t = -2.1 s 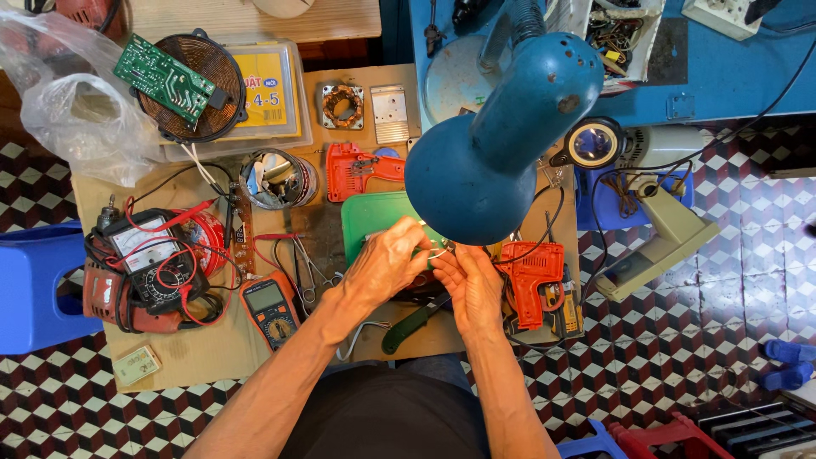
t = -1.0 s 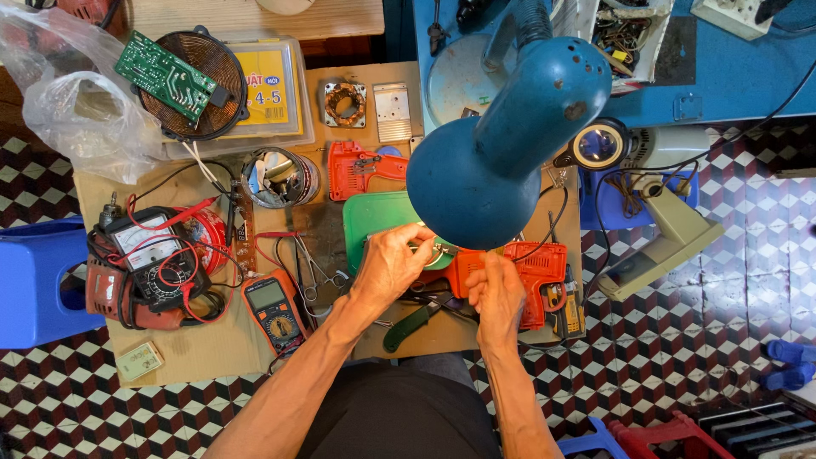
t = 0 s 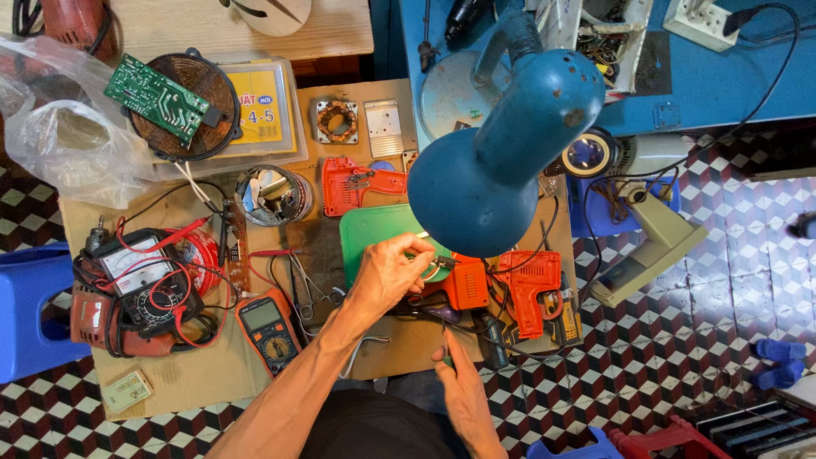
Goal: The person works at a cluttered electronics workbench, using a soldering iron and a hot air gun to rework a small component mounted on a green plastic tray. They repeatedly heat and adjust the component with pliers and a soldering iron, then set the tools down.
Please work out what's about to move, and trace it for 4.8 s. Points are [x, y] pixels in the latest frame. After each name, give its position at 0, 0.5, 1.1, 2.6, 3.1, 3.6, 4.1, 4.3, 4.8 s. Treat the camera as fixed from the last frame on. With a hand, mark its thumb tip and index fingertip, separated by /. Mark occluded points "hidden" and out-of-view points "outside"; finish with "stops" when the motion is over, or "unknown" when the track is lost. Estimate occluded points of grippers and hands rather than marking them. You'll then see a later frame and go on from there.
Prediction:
green-handled knife: [447, 358] [454, 320] [449, 315] [448, 311] [453, 310] [450, 311] [449, 307] [457, 311] [445, 315]
right hand: [442, 361]/[451, 330] [455, 261]/[446, 260] [450, 252]/[444, 263] [443, 251]/[440, 269] [452, 248]/[446, 265] [440, 249]/[441, 263] [440, 248]/[439, 263] [457, 250]/[452, 270] [441, 281]/[440, 256]

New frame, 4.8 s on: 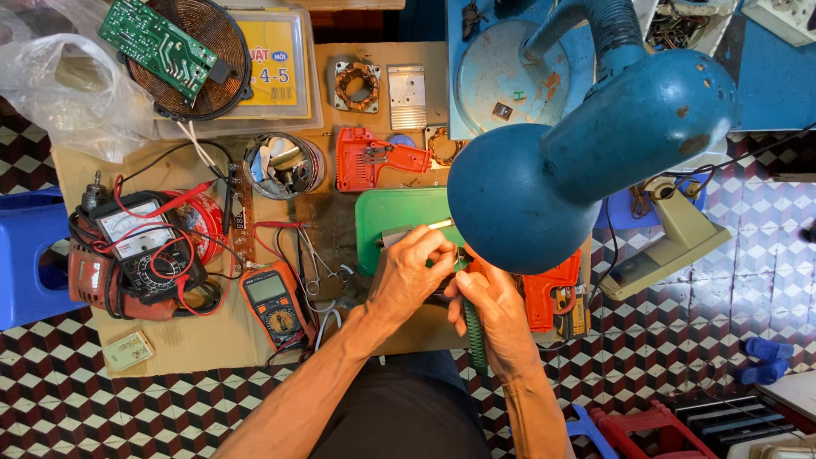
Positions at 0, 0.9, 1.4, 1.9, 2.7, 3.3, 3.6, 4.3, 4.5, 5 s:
green-handled knife: [473, 324] [479, 319] [479, 320] [481, 321] [480, 324] [482, 324] [483, 324] [486, 323] [494, 323] [480, 323]
right hand: [464, 276]/[463, 244] [476, 265]/[456, 249] [471, 270]/[453, 246] [472, 268]/[453, 248] [466, 273]/[451, 250] [465, 272]/[452, 252] [469, 270]/[452, 251] [474, 270]/[457, 253] [486, 264]/[469, 254] [465, 272]/[449, 248]

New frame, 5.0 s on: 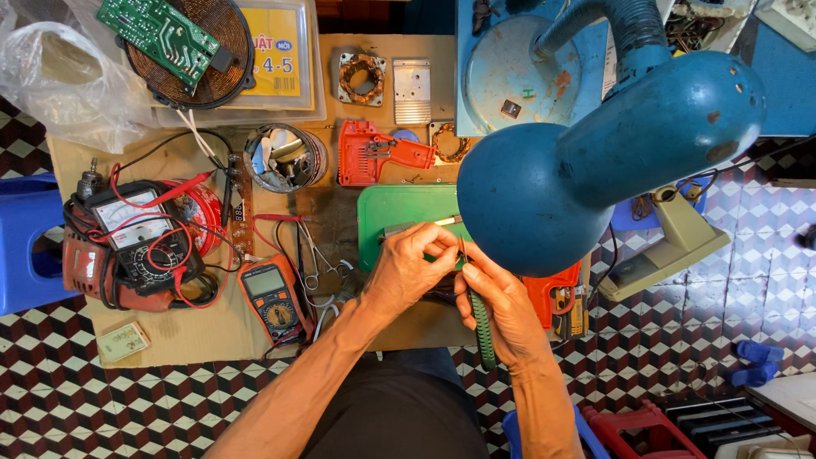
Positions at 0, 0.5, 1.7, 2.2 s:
green-handled knife: [481, 319] [508, 336] [407, 293] [407, 293]
small black component with wires: [460, 255] [464, 253] [470, 253] [480, 248]
orange soldering gun: [551, 284] [551, 284] [554, 273] [585, 275]
left hand: [455, 251]/[449, 244] [454, 248]/[447, 244] [455, 245]/[450, 238] [469, 245]/[461, 229]
right hand: [468, 267]/[452, 243] [510, 292]/[495, 271] [523, 295]/[548, 285] [560, 288]/[570, 280]

